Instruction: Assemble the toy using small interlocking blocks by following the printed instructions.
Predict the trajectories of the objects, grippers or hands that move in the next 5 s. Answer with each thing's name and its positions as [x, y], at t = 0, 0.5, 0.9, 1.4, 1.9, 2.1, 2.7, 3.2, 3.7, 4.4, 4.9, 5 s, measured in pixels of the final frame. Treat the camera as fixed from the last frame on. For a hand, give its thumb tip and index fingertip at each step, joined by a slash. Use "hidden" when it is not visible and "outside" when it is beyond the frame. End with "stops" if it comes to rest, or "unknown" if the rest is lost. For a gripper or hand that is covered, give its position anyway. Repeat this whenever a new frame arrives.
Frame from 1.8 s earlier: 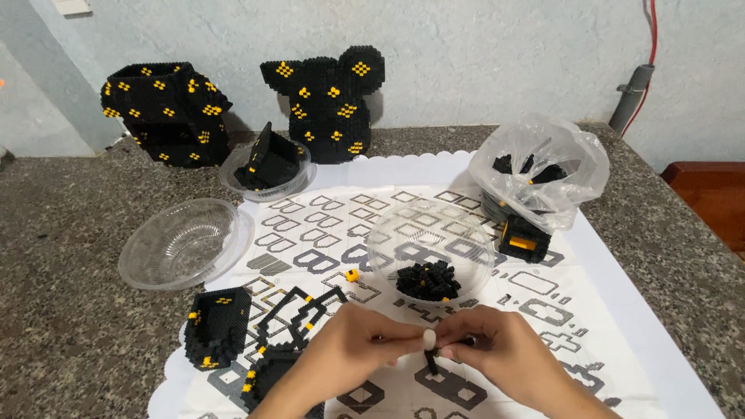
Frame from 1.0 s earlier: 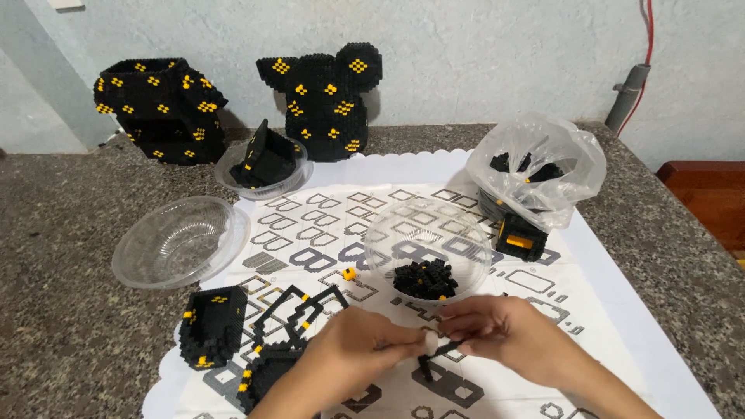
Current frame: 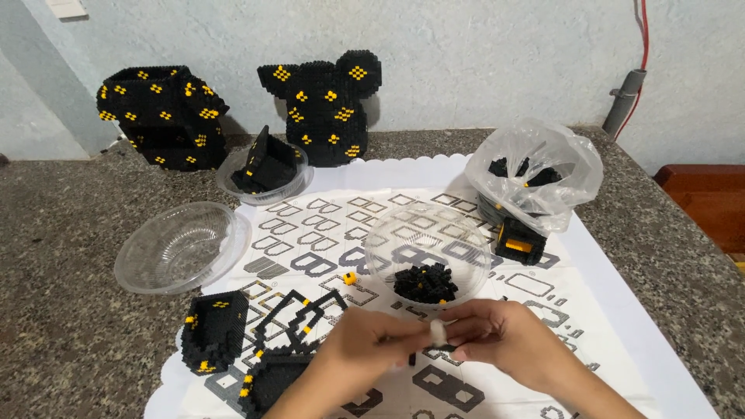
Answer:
small white plastic hammer: [436, 333] [435, 331] [443, 345] [429, 344] [399, 326] [397, 328] hidden hidden hidden hidden hidden hidden
L-shaped black block strip: [428, 349] [429, 348] [436, 347] [444, 347] [421, 343] [422, 343] [414, 352] [419, 338] [427, 336] [420, 337] stops
left hand: [429, 340]/[440, 334] [437, 331]/[437, 339] [442, 345]/[443, 344] [423, 345]/[431, 349] [382, 322]/[390, 329] [378, 318]/[381, 335] [422, 385]/[414, 349] [415, 368]/[416, 337] [425, 364]/[427, 329] [424, 354]/[429, 320] [417, 313]/[414, 293] [409, 302]/[411, 283]
right hand: [454, 357]/[438, 322] [451, 357]/[437, 321] [451, 357]/[439, 316] [451, 356]/[440, 318] [450, 357]/[438, 319] [450, 356]/[438, 320] [441, 355]/[434, 334] [443, 342]/[434, 326] [447, 314]/[432, 306] [436, 333]/[426, 331] [435, 332]/[429, 338] [434, 334]/[427, 340]

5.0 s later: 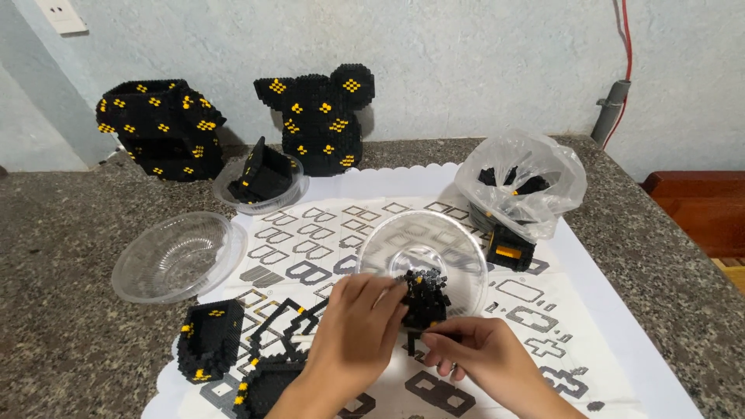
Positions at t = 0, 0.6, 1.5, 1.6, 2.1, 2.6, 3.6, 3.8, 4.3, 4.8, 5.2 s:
L-shaped black block strip: [413, 339] [409, 346] [408, 348] [407, 349] [408, 349] [407, 350] [408, 350] [408, 349] [415, 332] [431, 309] [439, 305]
left hand: [402, 308]/[404, 288] [407, 318]/[409, 306] [402, 316]/[404, 315] [402, 317]/[405, 315] [404, 318]/[406, 303] [403, 319]/[406, 300] [395, 325]/[409, 308] [394, 326]/[409, 312] [405, 312]/[410, 304] [398, 314]/[404, 306] [362, 290]/[367, 286]
right hand: [428, 340]/[421, 345] [422, 343]/[415, 354] [422, 348]/[411, 349] [421, 348]/[411, 352] [423, 349]/[412, 354] [422, 349]/[411, 351] [422, 349]/[412, 352] [422, 348]/[412, 352] [433, 329]/[423, 341] [449, 313]/[438, 315] [453, 308]/[442, 310]

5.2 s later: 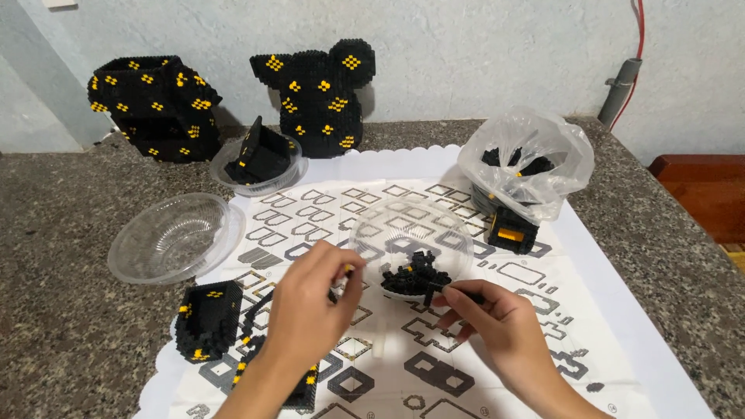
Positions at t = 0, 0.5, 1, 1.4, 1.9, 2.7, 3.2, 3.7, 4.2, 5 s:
L-shaped black block strip: [435, 290] [441, 282] [455, 272] [458, 272] [456, 276] [422, 323] [405, 318] [435, 338] [456, 350] [445, 358]
tiny black block: [346, 271] hidden hidden hidden hidden [375, 270] hidden hidden hidden [421, 330]
left hand: [357, 274]/[362, 271] [300, 233]/[304, 221] [308, 236]/[312, 226] [321, 238]/[329, 238] [335, 249]/[344, 239] [374, 277]/[383, 269] [402, 304]/[402, 307] [410, 314]/[421, 304] [407, 323]/[416, 315] [418, 335]/[419, 332]
right hand: [450, 293]/[438, 294] [459, 287]/[445, 284] [466, 280]/[458, 277] [473, 277]/[461, 282] [468, 279]/[460, 253] [436, 323]/[420, 313] [408, 321]/[396, 311] [422, 313]/[409, 307] [425, 323]/[421, 323] [437, 330]/[426, 305]

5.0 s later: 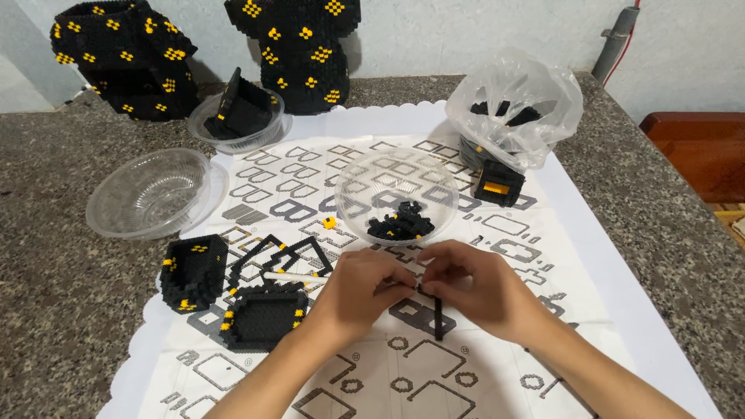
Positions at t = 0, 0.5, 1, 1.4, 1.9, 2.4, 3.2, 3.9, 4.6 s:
L-shaped black block strip: [438, 312] [441, 311] [435, 299] [433, 299] [435, 301] [484, 319] [484, 329] stops
clear plastic bowl of loose black blocks: [397, 197] [397, 197] [397, 197] [397, 197] [397, 197] [390, 201] [386, 212] stops
tiny black block: [414, 286] [414, 284] [417, 273] [417, 272] [421, 273] hidden hidden hidden hidden
tiny yellow block: hidden hidden hidden hidden hidden hidden [410, 263] [396, 271] hidden
left hand: [411, 291]/[413, 288] [408, 283]/[413, 282] [407, 272]/[414, 270] [408, 276]/[413, 271] [412, 272]/[420, 262] [385, 247]/[391, 242] [399, 272]/[414, 258] [383, 270]/[411, 259] [397, 285]/[408, 277]
right hand: [430, 286]/[420, 262] [428, 285]/[420, 261] [428, 286]/[423, 258] [428, 284]/[425, 254] [431, 284]/[428, 259] [446, 229]/[427, 259] [424, 263]/[424, 284] [423, 263]/[422, 285] [430, 256]/[426, 277]

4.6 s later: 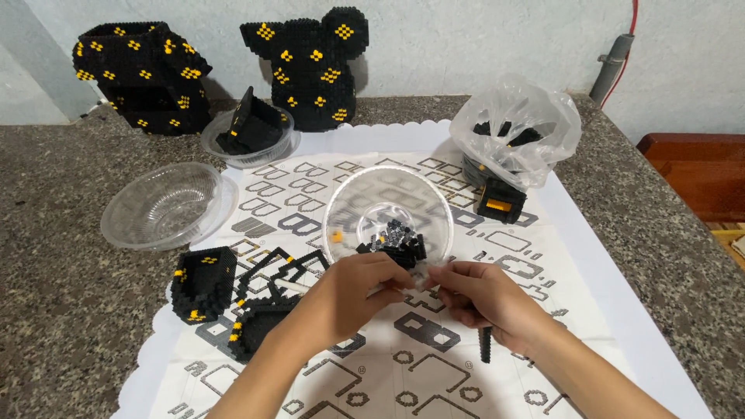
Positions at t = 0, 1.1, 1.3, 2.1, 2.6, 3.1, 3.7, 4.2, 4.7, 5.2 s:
L-shaped black block strip: [485, 340] [431, 310] [437, 309] [447, 305] [444, 305] stops
clear plastic bowl of loose black blocks: [388, 225] [379, 211] stops
left hand: [398, 295]/[410, 288] [420, 281]/[424, 269] [425, 286]/[429, 277] [422, 279]/[422, 259] [422, 282]/[417, 256] [419, 285]/[413, 257] [416, 282]/[413, 253] stops
right hand: [431, 268]/[427, 288] [439, 287]/[418, 275] [437, 292]/[419, 284] [441, 287]/[426, 275] [439, 285]/[428, 274] [438, 288]/[427, 276] [434, 288]/[421, 278] stops

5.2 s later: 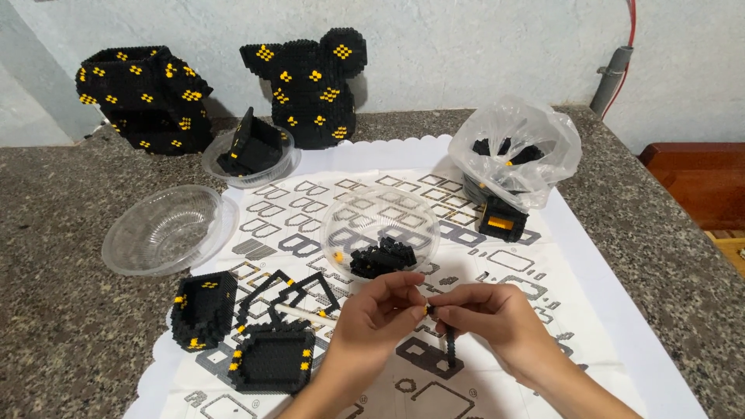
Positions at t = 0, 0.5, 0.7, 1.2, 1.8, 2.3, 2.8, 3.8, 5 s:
small white plastic hammer: [307, 314] [307, 314] [307, 314] [307, 314] [307, 314] [307, 314] [363, 328] [426, 310] [434, 318]
L-shaped black block strip: [451, 335] [451, 333] [451, 334] [452, 335] [452, 338] [454, 338] [446, 319] stops
tiny yellow block: [427, 307] [427, 306] [426, 309] [426, 310] [427, 312] [423, 313] [421, 313] hidden [432, 332]
left hand: [420, 309]/[423, 281] [421, 307]/[417, 276] [421, 309]/[419, 280] [421, 310]/[419, 277] [422, 312]/[421, 281] [369, 316]/[381, 317] [376, 308]/[383, 304] [414, 318]/[424, 312] [415, 329]/[427, 318]
right hand: [439, 313]/[427, 305] [441, 311]/[429, 301] [440, 310]/[426, 302] [440, 313]/[428, 306] [438, 316]/[426, 307] [436, 313]/[431, 313] [446, 340]/[432, 301] [461, 319]/[427, 297] [462, 313]/[428, 302]

